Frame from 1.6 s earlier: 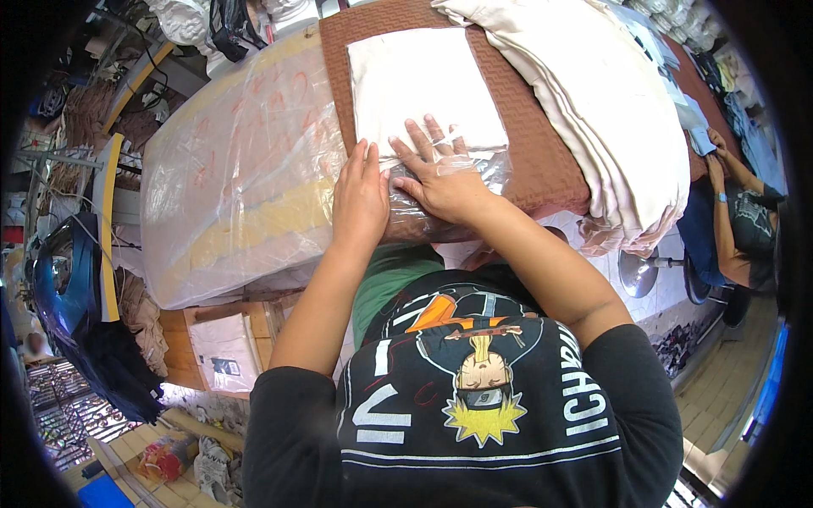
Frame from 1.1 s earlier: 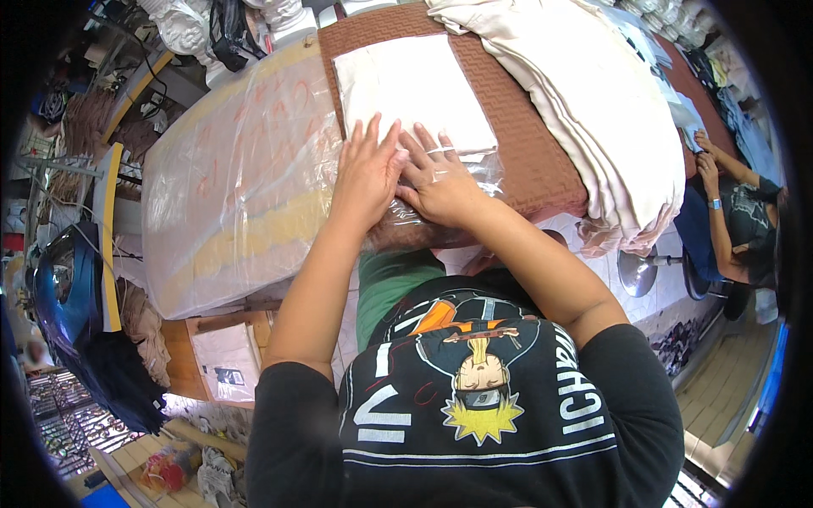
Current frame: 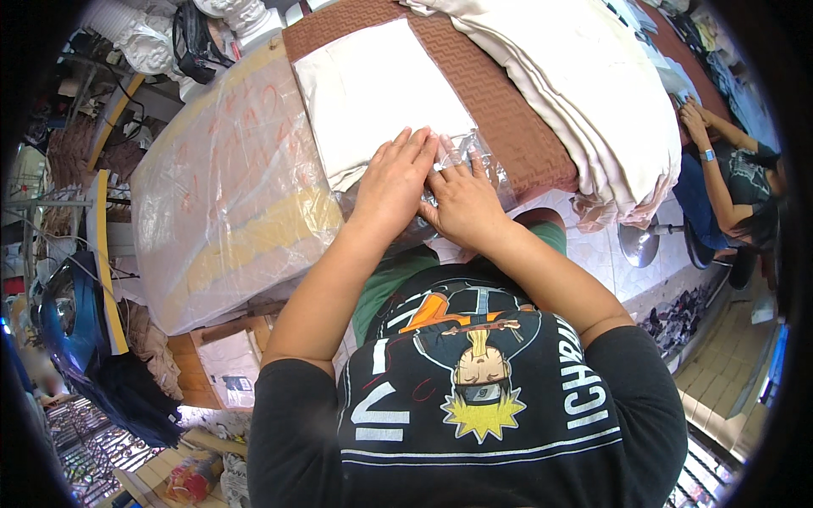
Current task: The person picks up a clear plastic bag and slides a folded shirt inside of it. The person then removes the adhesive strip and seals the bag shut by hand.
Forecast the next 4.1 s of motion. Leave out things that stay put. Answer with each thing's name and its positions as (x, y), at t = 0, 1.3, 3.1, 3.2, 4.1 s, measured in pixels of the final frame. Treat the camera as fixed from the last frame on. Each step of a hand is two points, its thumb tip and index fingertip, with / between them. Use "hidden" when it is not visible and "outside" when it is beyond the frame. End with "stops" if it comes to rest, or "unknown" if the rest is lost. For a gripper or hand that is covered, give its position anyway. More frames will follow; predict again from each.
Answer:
left hand: (418, 169)/(432, 136) (464, 209)/(471, 187) (348, 202)/(357, 176) (350, 202)/(358, 176) (337, 166)/(342, 168)
right hand: (415, 202)/(429, 150) (485, 163)/(488, 144) (487, 154)/(468, 135) (488, 153)/(469, 134) (476, 116)/(480, 124)

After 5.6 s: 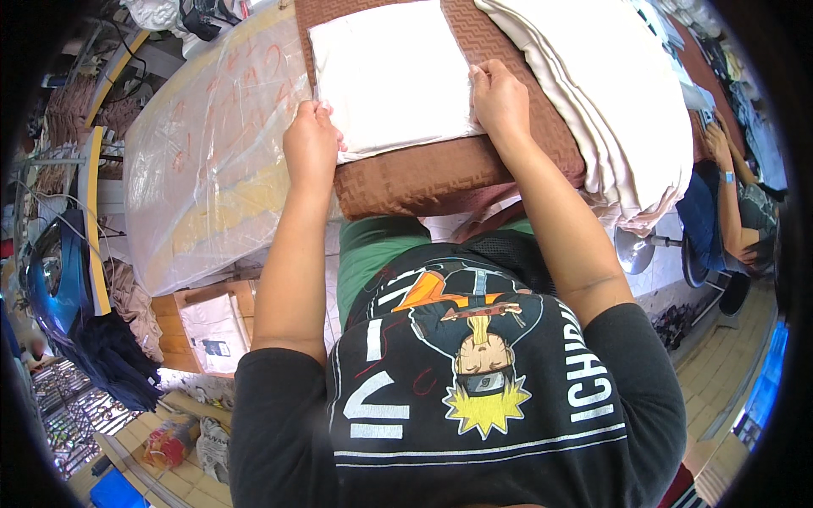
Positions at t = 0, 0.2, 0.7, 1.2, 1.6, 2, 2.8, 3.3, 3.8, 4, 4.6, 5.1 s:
left hand: (326, 104)/(332, 113) (327, 105)/(330, 113) (377, 79)/(360, 48) (419, 105)/(396, 68) (370, 53)/(329, 34) (381, 58)/(355, 35) (375, 38)/(346, 21) unknown
right hand: (477, 69)/(479, 77) (475, 70)/(477, 78) (474, 72)/(477, 79) (412, 111)/(417, 68) (412, 45)/(424, 8) (387, 52)/(386, 22) (400, 30)/(400, 2) (394, 55)/(392, 28) (396, 57)/(392, 30) (397, 39)/(392, 15) (382, 53)/(377, 26) (381, 27)/(376, 4)

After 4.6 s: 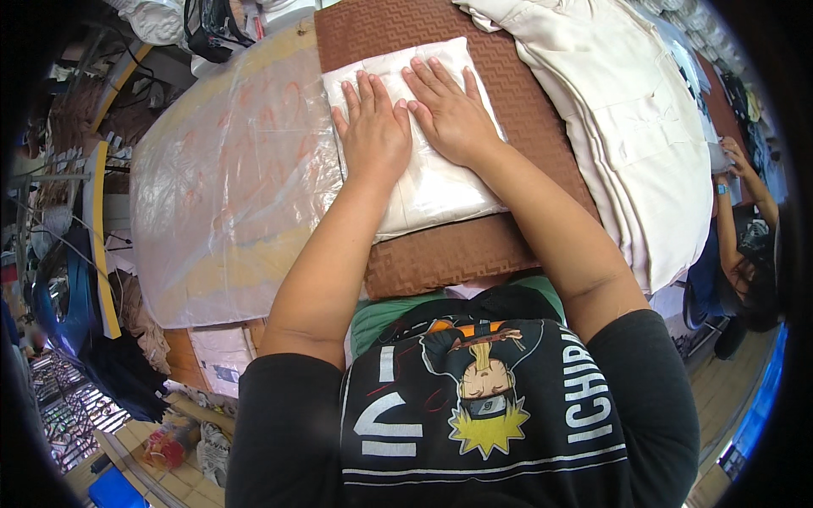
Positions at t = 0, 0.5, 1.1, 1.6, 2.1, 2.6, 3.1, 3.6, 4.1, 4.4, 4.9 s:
folded cream shirt in clear plastic bag: (413, 136) (421, 139) (425, 147) (441, 96) (436, 196) (430, 287) (435, 209) (440, 210) (441, 216) stops
left hand: (401, 103)/(372, 78) (387, 84)/(362, 52) (365, 243)/(380, 209) (300, 108)/(309, 87) (284, 66)/(297, 59) outside (524, 185)/(556, 164) (403, 115)/(409, 101) (407, 120)/(409, 108) (405, 109)/(406, 102) (399, 119)/(397, 118)
right hand: (414, 104)/(409, 69) (415, 75)/(410, 43) (508, 213)/(503, 176) (545, 112)/(536, 91) (563, 73)/(561, 68) outside (493, 254)/(482, 229) (479, 108)/(473, 96) (456, 118)/(449, 104) (456, 116)/(451, 107) (438, 123)/(435, 115)

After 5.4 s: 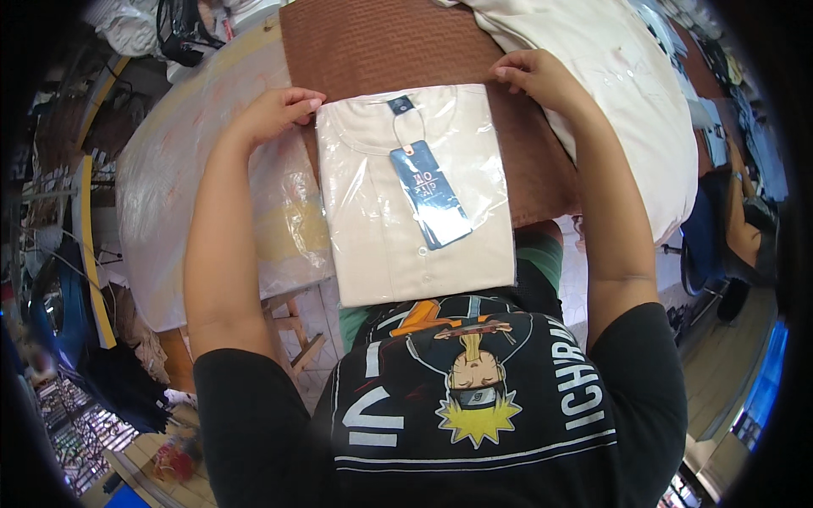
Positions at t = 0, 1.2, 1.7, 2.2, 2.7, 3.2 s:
left hand: (321, 100)/(324, 99) (414, 140)/(395, 101) (440, 218)/(436, 162) (376, 197)/(373, 164) (387, 96)/(391, 85) (384, 86)/(383, 72)
right hand: (498, 72)/(496, 72) (439, 131)/(443, 89) (453, 168)/(460, 117) (483, 171)/(481, 152) (481, 176)/(479, 162) (485, 171)/(485, 157)

